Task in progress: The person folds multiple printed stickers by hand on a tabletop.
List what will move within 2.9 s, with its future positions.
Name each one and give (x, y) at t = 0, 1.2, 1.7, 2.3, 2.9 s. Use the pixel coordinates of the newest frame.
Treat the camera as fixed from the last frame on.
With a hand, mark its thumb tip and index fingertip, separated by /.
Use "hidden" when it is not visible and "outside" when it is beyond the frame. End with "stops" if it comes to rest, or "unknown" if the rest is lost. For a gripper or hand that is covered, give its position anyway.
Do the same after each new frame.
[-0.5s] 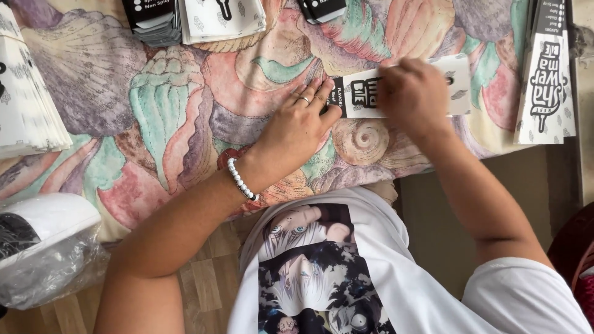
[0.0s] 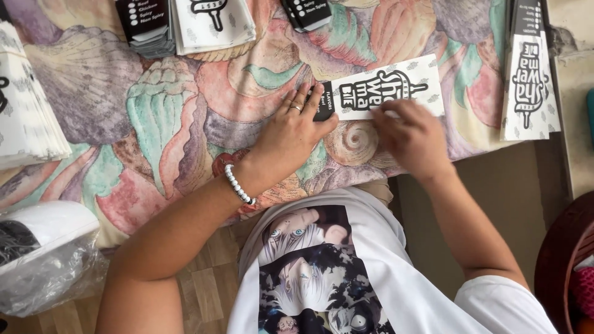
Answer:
left hand: (315, 124)/(332, 121) (308, 116)/(317, 119) (305, 109)/(307, 114) (319, 86)/(325, 78) (339, 97)/(328, 92)
right hand: (388, 115)/(378, 112) (343, 100)/(328, 88) (438, 67)/(420, 67) (367, 79)/(364, 57) (344, 87)/(349, 86)

